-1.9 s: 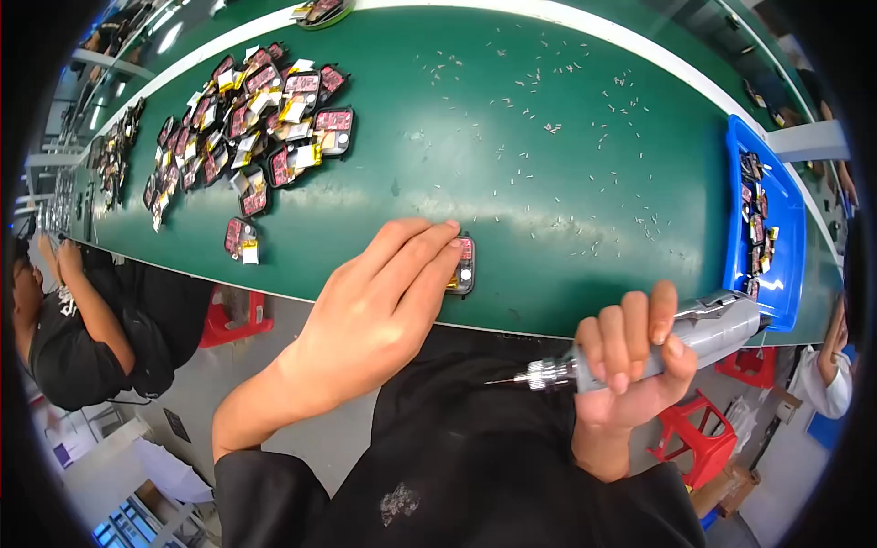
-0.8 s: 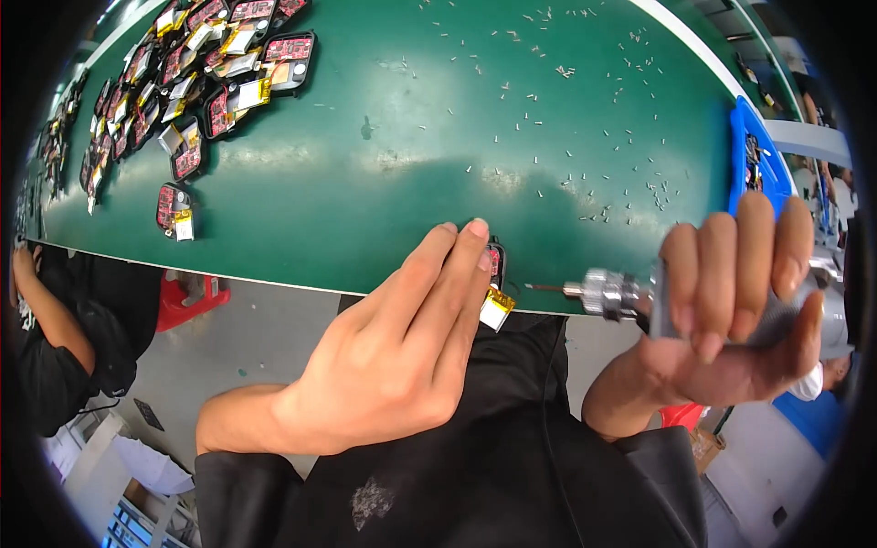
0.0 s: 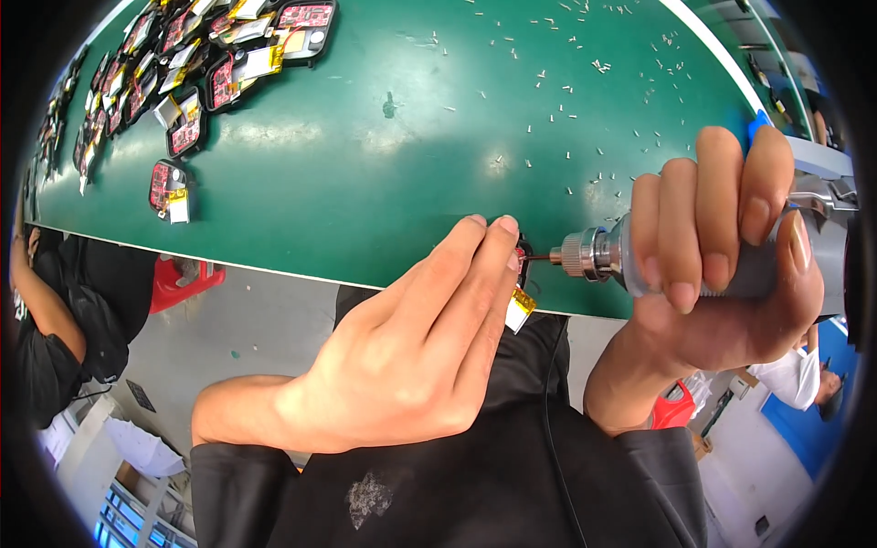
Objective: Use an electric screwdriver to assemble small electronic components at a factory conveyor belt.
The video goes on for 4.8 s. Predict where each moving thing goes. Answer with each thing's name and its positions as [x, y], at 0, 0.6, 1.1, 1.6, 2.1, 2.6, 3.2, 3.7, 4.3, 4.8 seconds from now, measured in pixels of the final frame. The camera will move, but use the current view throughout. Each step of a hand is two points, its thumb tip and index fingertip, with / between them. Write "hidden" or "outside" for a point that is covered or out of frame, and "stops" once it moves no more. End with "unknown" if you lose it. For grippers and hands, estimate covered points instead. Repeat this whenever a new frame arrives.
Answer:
grey electric screwdriver: [713, 255] [731, 269] [771, 308] [720, 302] [725, 298] [740, 314] [723, 352] [723, 349] [733, 298] [721, 288]
black case with red circuit board and battery: [519, 278] [514, 274] [206, 88] hidden hidden hidden hidden hidden hidden hidden
tiny silver screw: hidden hidden hidden hidden hidden hidden [555, 346] [593, 347] hidden hidden
left hand: [458, 301]/[487, 259] [459, 304]/[482, 244] [188, 125]/[191, 39] [395, 44]/[418, 17] [400, 41]/[427, 26] [490, 223]/[515, 207] [552, 330]/[554, 339] [566, 326]/[554, 332] [334, 67]/[361, 22] unknown
right hand: [804, 238]/[766, 226] [781, 266]/[726, 249] [795, 310]/[782, 285] [727, 295]/[716, 285] [726, 298]/[715, 291] [755, 306]/[747, 296] [790, 367]/[784, 335] [780, 363]/[775, 336] [764, 288]/[752, 281] [727, 288]/[704, 270]

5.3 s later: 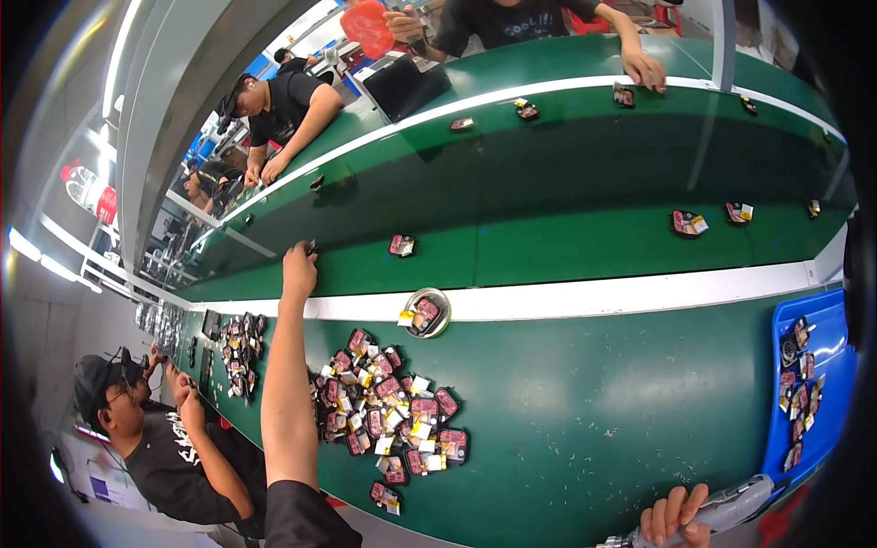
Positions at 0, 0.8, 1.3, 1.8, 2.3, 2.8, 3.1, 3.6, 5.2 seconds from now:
grey electric screwdriver: [702, 519] [688, 526] [685, 528] outside outside outside outside outside [713, 511]
black case with red circuit board and battery: [310, 248] [532, 524] [539, 519] [541, 520] [569, 538] [572, 541] [570, 543] [575, 545] hidden
left hand: [313, 255]/[306, 241] [510, 534]/[536, 505] [520, 521]/[535, 507] [521, 513]/[531, 504] [548, 543]/[558, 532] outside/[558, 535] outside/[557, 534] outside/[562, 536] [499, 372]/[505, 363]
right hand: [694, 527]/[689, 518] [703, 521]/[699, 513] [704, 520]/[700, 512] outside/[674, 539] outside outside outside outside [710, 511]/[702, 503]

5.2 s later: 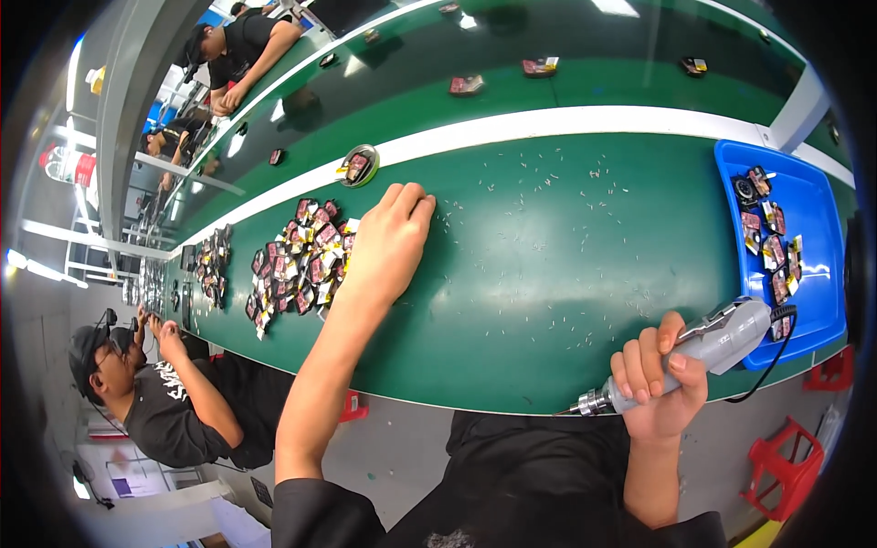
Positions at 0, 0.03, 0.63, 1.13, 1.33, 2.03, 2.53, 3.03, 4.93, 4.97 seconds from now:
grey electric screwdriver: [685, 358] [685, 356] [687, 373] [653, 412] [647, 417] [639, 409] [657, 394] [675, 364] [671, 357] [670, 358]
black case with red circuit board and battery: [467, 85] [467, 85] [467, 85] [467, 85] [467, 85] [467, 85] [467, 85] [467, 85] [478, 72] [480, 73]
black case with red circuit board and battery: [540, 66] [540, 66] [540, 66] [540, 66] [540, 66] [540, 66] [540, 66] [540, 66] [489, 74] [490, 74]
tiny silver screw: hidden hidden hidden [521, 417] [518, 428] [513, 425] [551, 416] hidden hidden hidden
left hand: [423, 212]/[427, 202] [423, 213]/[427, 203] [466, 353]/[465, 357] [506, 413]/[512, 407] [507, 421]/[513, 420] [508, 419]/[518, 429] [549, 415]/[547, 411] [280, 196]/[288, 207] [483, 81]/[470, 68] [485, 80]/[471, 68]
right hand: [681, 356]/[668, 344] [680, 356]/[667, 344] [687, 368]/[676, 356] [697, 409]/[704, 383] [693, 412]/[698, 386] [684, 404]/[685, 378] [695, 381]/[694, 363] [690, 347]/[685, 336] [637, 367]/[634, 355] [635, 367]/[634, 354]

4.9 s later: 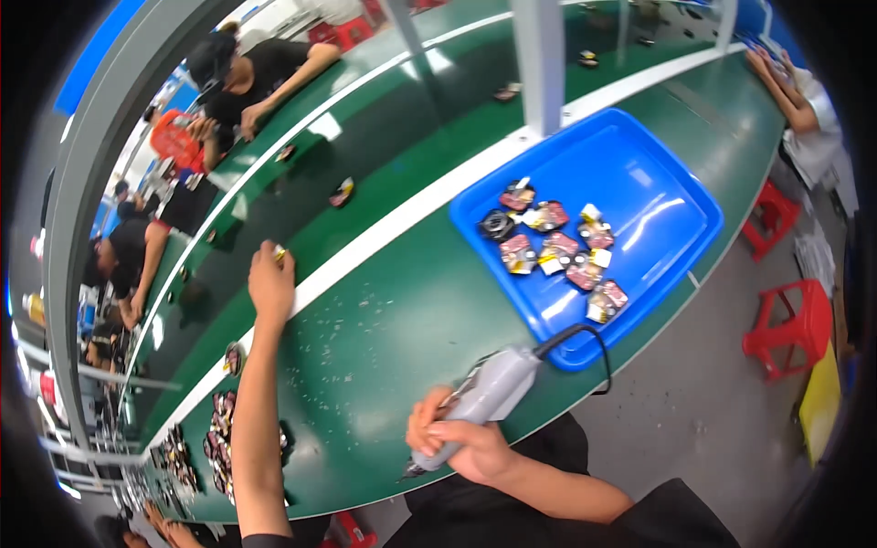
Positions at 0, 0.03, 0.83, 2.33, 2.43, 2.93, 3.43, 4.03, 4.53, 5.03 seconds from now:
grey electric screwdriver: [473, 407] [473, 407] [484, 405] [460, 425] [460, 425] [458, 440] [456, 456] [441, 486] [417, 471] [387, 461]
black case with red circuit board and battery: [275, 253] [277, 253] [559, 293] stops
black case with red circuit board and battery: [279, 255] [280, 255] [584, 318] stops
black case with red circuit board and battery: [343, 192] [343, 192] [343, 192] [341, 483] [341, 483] [348, 482] [355, 482] [390, 479] [400, 478] [406, 477]
left hand: [288, 252]/[277, 245] [289, 251]/[277, 245] [423, 216]/[415, 190] [372, 495]/[348, 474] [371, 491]/[346, 469] [366, 482]/[355, 469] [368, 483]/[361, 469] [400, 497]/[386, 478] [405, 497]/[392, 477] [406, 496]/[395, 477]
right hand: [438, 429]/[434, 421] [436, 430]/[433, 421] [447, 429]/[443, 424] [460, 412]/[459, 403] [460, 412]/[459, 403] unknown

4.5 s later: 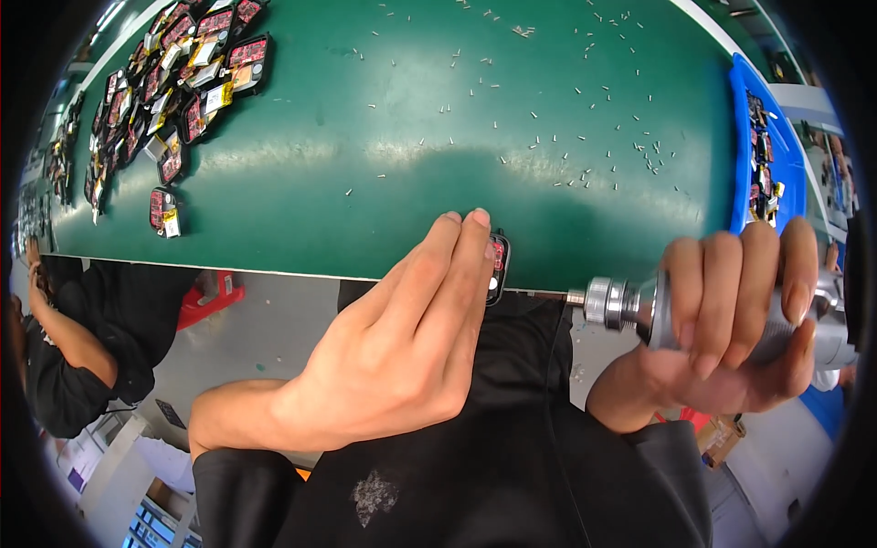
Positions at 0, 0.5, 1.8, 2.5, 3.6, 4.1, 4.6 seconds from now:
grey electric screwdriver: [726, 312] [683, 254] [700, 265] [705, 277] [723, 320] [731, 285] [717, 268]
left hand: [438, 299]/[461, 253] [445, 297]/[466, 255] [250, 165]/[250, 113] [353, 232]/[349, 232] [520, 306]/[524, 308] [543, 263]/[570, 234] outside
right hand: [811, 340]/[794, 306] [787, 267]/[751, 239] [723, 256]/[706, 252] [725, 274]/[711, 267] [783, 337]/[776, 309] [743, 279]/[730, 269] [706, 258]/[695, 247]

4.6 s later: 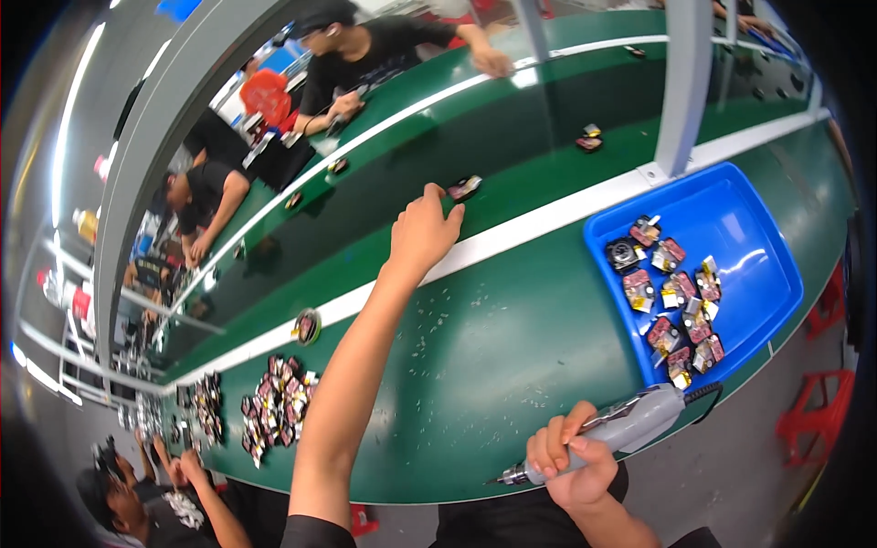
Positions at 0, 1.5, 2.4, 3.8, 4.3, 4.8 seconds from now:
grey electric screwdriver: [606, 436] [554, 491] [523, 527] [467, 494] [566, 473] [570, 449]
black case with red circuit board and battery: [466, 188] [430, 494] [477, 501] hidden [277, 480] hidden
left hand: [459, 207]/[441, 202] [438, 484]/[436, 475] [469, 517]/[465, 494] [468, 515]/[464, 495] [288, 465]/[268, 449] [382, 527]/[386, 517]
right hand: [582, 441]/[575, 437] [577, 476]/[569, 471] [523, 530]/[532, 521] [458, 514]/[483, 496] [570, 470]/[578, 460] [569, 434]/[575, 426]

